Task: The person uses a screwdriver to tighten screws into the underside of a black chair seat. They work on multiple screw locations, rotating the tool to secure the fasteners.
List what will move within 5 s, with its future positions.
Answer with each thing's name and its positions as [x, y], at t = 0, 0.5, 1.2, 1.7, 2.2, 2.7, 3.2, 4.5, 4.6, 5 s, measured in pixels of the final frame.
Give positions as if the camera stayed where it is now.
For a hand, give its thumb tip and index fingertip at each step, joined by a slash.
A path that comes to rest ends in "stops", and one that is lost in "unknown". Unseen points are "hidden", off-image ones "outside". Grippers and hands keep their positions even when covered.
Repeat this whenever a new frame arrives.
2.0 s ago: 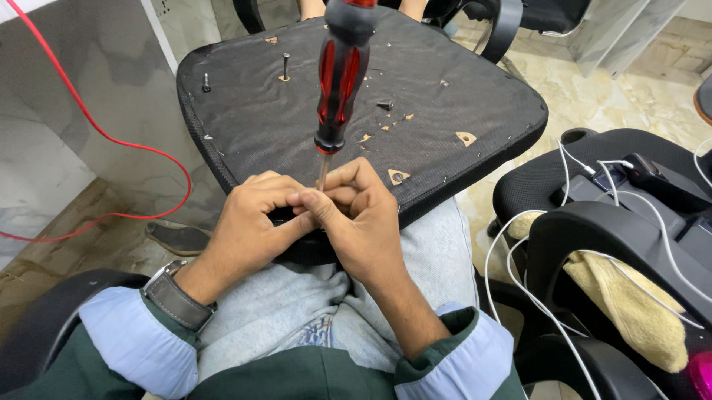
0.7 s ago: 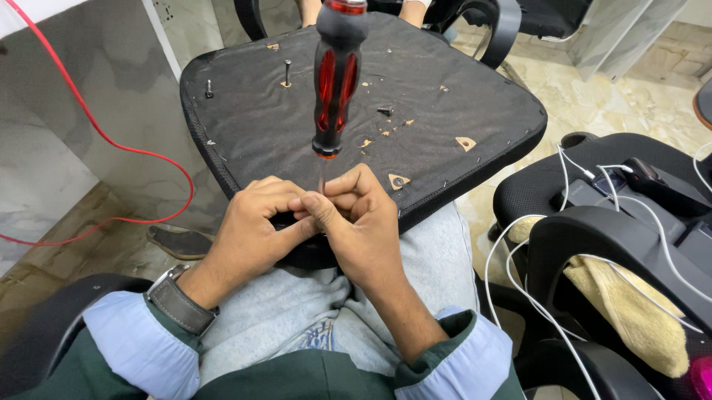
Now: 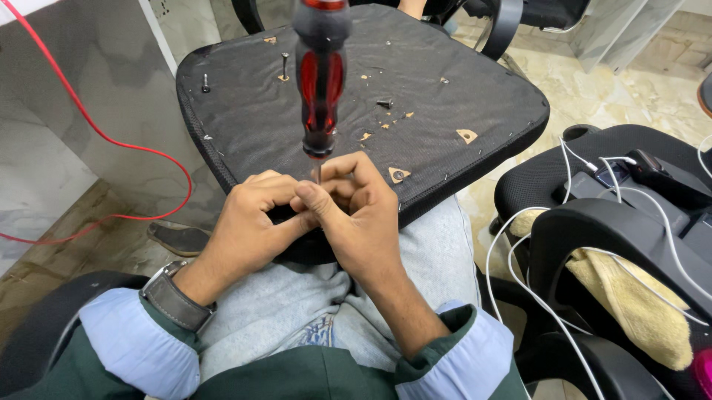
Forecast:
red and black screwdriver: [320, 111] [328, 118] [347, 110] [346, 106] [349, 116] [378, 119] [356, 109] [300, 134] [229, 132] [351, 89]
small dark screw: hidden [324, 226] [316, 218] [316, 217] [317, 215] [317, 214] [315, 216] hidden hidden [318, 214]
left hand: [323, 217]/[308, 211] [319, 223]/[315, 212] [317, 234]/[311, 218] [318, 232]/[315, 209] [321, 229]/[308, 217] [319, 231]/[310, 216] [320, 233]/[308, 216] [319, 224]/[312, 214] [319, 225]/[314, 214] [322, 229]/[309, 216]
right hand: [307, 186]/[317, 180] [309, 173]/[322, 170] [323, 179]/[318, 176] [321, 181]/[318, 180] [317, 181]/[328, 185] [324, 176]/[333, 179] [326, 174]/[316, 163] [330, 169]/[319, 169] [332, 159]/[320, 164] [345, 145]/[327, 161]

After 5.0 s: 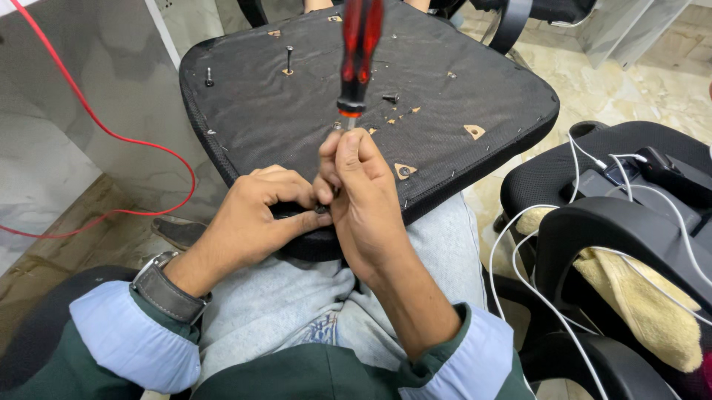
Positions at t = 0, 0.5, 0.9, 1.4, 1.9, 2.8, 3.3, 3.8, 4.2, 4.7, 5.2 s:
red and black screwdriver: [355, 80] [390, 98] [369, 92] [360, 91] [360, 103] [355, 94] [332, 111] [342, 110] [370, 109] [346, 92] [366, 87]
small dark screw: [320, 209] [321, 207] [321, 208] [321, 208] [321, 208] [326, 216] stops
left hand: [324, 224]/[312, 210] [327, 222]/[318, 201] [323, 221]/[311, 208] [321, 221]/[308, 209] [324, 223]/[317, 210] [325, 215]/[325, 204] [324, 214]/[329, 207] [327, 208]/[330, 203] stops
right hand: [349, 138]/[330, 154] [350, 140]/[330, 148] [330, 151]/[311, 152] [325, 156]/[305, 146] [317, 144]/[322, 135] [306, 140]/[326, 112] [270, 126]/[317, 160] [276, 92]/[323, 141] [324, 96]/[345, 77] [310, 68]/[324, 96] [349, 90]/[339, 99]

